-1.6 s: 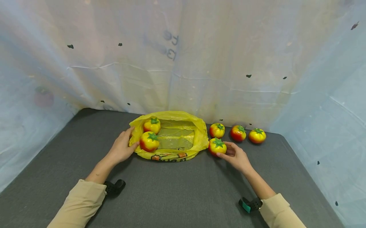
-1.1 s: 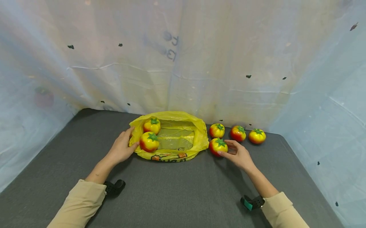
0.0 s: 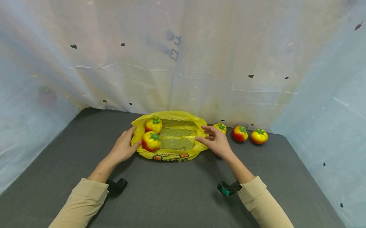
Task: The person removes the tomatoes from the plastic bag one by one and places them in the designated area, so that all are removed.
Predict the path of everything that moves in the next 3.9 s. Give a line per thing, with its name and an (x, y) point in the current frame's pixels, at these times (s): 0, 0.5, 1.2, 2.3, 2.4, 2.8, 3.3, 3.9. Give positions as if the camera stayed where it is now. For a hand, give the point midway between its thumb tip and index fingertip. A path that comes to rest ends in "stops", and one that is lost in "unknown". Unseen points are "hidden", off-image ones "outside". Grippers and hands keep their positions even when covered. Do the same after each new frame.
red-yellow tomato: (151, 142) (151, 142) (151, 142) (151, 142) (151, 142) (152, 142) (158, 141) (168, 137)
right hand: (196, 133) (181, 134) (166, 137) (152, 140) (152, 141) (153, 141) (158, 140) (168, 136)

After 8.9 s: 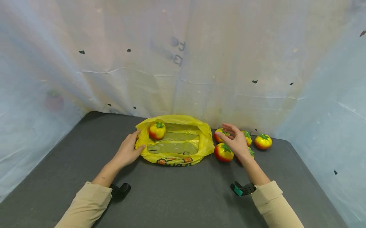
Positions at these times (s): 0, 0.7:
right hand: (218, 128) (192, 127)

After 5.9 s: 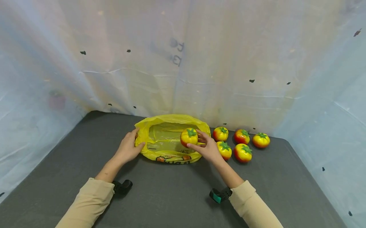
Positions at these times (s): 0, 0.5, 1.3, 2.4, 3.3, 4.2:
red-yellow tomato: (189, 137) (198, 137) (217, 136) (246, 138) (260, 143) (263, 151)
right hand: (190, 138) (199, 138) (219, 137) (249, 137) (263, 143) (267, 152)

